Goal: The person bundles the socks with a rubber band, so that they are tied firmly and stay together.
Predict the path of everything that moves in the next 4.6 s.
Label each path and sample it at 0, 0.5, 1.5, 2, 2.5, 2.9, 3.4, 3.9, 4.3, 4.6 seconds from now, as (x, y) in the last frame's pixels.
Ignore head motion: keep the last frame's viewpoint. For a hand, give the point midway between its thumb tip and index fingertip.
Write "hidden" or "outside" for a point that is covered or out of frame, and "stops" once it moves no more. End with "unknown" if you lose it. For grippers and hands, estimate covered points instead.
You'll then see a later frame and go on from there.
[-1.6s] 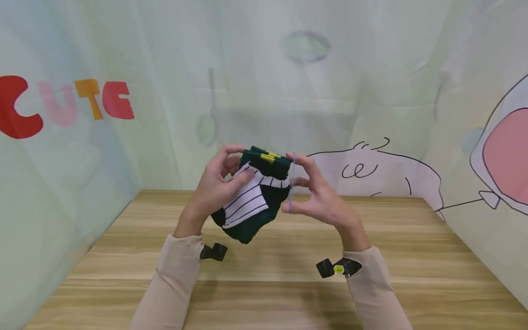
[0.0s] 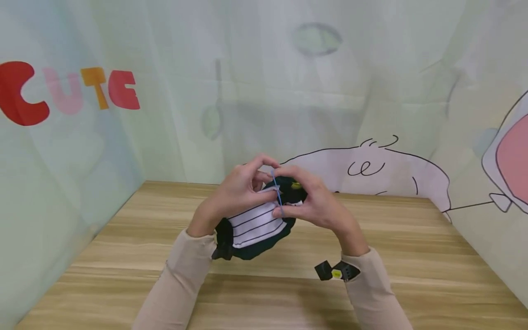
bundle of green and striped socks: (260, 219) (264, 219) (280, 202) (281, 205) (280, 208) (280, 208) (274, 206) (274, 199) (270, 193) (268, 193)
blue rubber band: (278, 193) (282, 193) (285, 190) (285, 191) (290, 194) (292, 197) (289, 203) (291, 183) (291, 186) (298, 182)
left hand: (269, 181) (271, 186) (268, 180) (272, 185) (278, 180) (278, 176) (280, 178) (269, 169) (262, 164) (256, 160)
right hand: (264, 194) (269, 192) (289, 175) (285, 176) (282, 176) (287, 171) (282, 171) (287, 172) (295, 176) (311, 174)

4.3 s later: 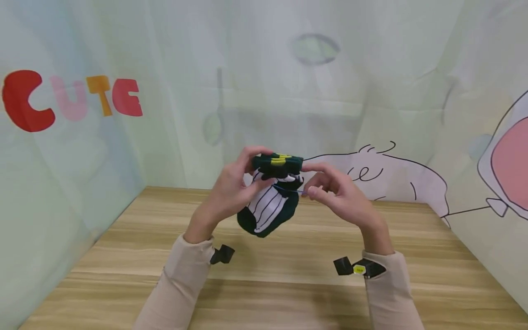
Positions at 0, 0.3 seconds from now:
right hand: (294, 180) (310, 178)

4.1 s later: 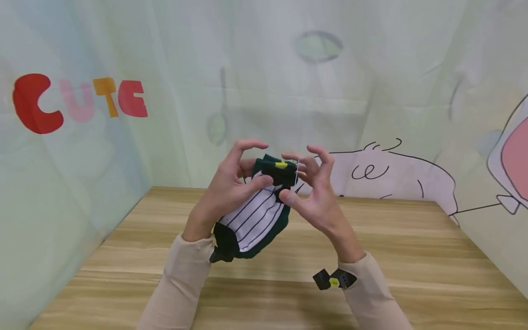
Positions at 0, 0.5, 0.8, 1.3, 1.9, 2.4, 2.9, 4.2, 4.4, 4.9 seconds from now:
bundle of green and striped socks: (257, 210) (260, 221) (261, 226) (257, 230) (258, 226) (257, 215) (262, 209) (270, 216) (279, 213) (286, 205)
blue rubber band: (296, 176) (291, 178) (283, 183) (276, 192) (268, 199) (269, 195) (276, 190) (289, 193) (300, 187) (318, 179)
left hand: (259, 164) (271, 174) (277, 180) (275, 179) (272, 166) (260, 164) (262, 172) (266, 187) (270, 191) (269, 197)
right hand: (285, 168) (280, 172) (271, 174) (259, 181) (264, 181) (270, 177) (279, 174) (287, 170) (301, 165) (321, 156)

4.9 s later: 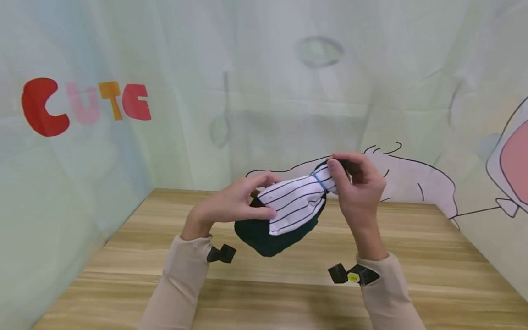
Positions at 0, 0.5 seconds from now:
left hand: (271, 199) (258, 185)

